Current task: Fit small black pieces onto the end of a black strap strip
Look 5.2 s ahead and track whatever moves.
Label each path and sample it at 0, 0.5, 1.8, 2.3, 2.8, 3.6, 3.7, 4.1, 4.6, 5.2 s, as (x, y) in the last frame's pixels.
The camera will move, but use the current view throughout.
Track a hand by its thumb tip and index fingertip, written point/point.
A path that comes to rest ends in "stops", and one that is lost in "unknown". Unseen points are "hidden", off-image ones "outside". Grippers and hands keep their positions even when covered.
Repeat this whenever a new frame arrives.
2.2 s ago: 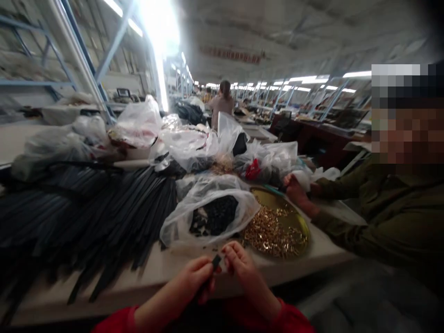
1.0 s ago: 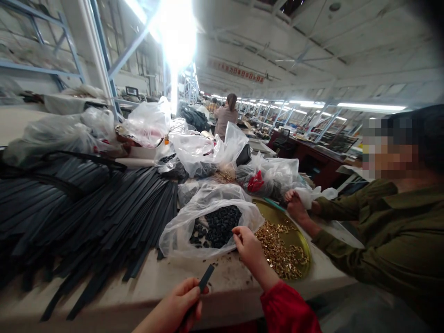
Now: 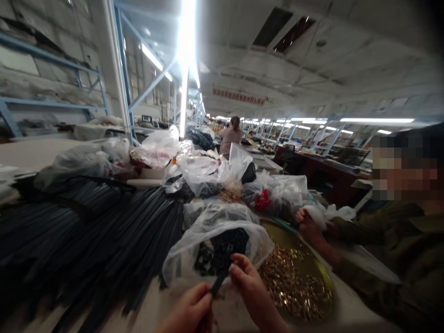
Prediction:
black strap strip: (212, 295) (177, 309) (203, 308) outside outside outside outside outside outside outside
small black loop piece: (231, 259) (221, 264) (217, 293) outside hidden hidden hidden hidden hidden hidden
small gold buckle: hidden hidden hidden hidden hidden (247, 300) (247, 302) (233, 314) outside outside
left hand: (216, 293)/(220, 300) (191, 284)/(194, 282) (207, 309)/(208, 322) outside (224, 332)/outside outside (217, 332)/outside outside (222, 332)/outside outside
right hand: (232, 266)/(232, 261) (222, 266)/(220, 262) (221, 291)/(222, 294) (221, 331)/(221, 325) (221, 332)/(222, 325) (252, 313)/(248, 310) (251, 315)/(247, 310) (230, 308)/(234, 323) (225, 321)/(224, 327) outside/(215, 332)

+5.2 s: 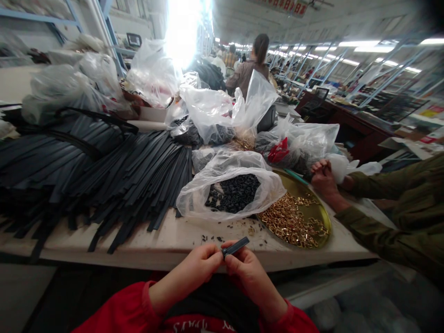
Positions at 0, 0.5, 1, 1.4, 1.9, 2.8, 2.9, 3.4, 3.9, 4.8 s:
left hand: (226, 253)/(222, 264) (227, 260)/(227, 268) (226, 260)/(225, 267) (225, 262)/(226, 269) (223, 258)/(222, 267) (221, 259)/(222, 267) (220, 258)/(220, 267) (229, 260)/(231, 263) (221, 259)/(219, 271) (226, 249)/(226, 258)
right hand: (226, 257)/(224, 248) (229, 254)/(224, 249) (230, 252)/(223, 249) (230, 253)/(224, 250) (227, 252)/(223, 249) (225, 256)/(223, 254) (225, 253)/(223, 253) (231, 255)/(223, 250) (231, 249)/(226, 245) (229, 254)/(226, 250)

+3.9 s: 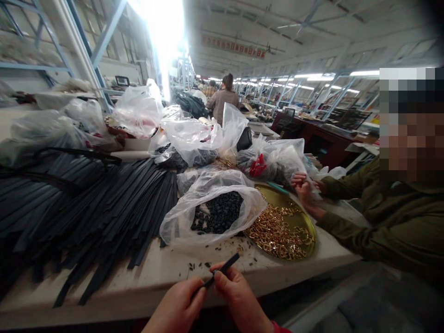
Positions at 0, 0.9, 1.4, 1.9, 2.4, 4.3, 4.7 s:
black strap strip: (214, 277) (207, 276) (206, 277) (205, 267) (204, 257) (207, 271) (211, 265)
small gold metal ring: (241, 251) (241, 251) (236, 250) (230, 249) (224, 248) (216, 260) (210, 265)
left hand: (206, 288)/(204, 303) (210, 276)/(212, 286) (209, 275)/(210, 286) unknown
right hand: (215, 275)/(211, 271) (214, 281)/(212, 277) (242, 250)/(241, 253) (244, 248)/(237, 252) (224, 254)/(227, 257) (219, 258)/(217, 254) (213, 264)/(214, 268)

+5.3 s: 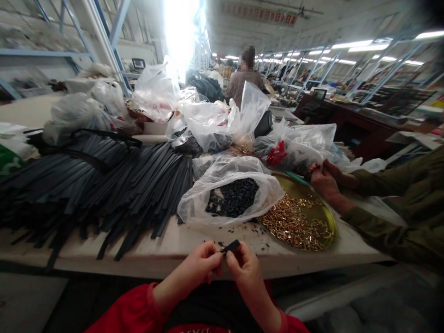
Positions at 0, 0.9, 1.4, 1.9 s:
black strap strip: (223, 252) (217, 237) (214, 232) (211, 227)
left hand: (227, 254)/(220, 262) (220, 237)/(216, 244) unknown
right hand: (226, 254)/(228, 258) (232, 207)/(230, 205) (234, 207)/(232, 206) (232, 202)/(229, 202)

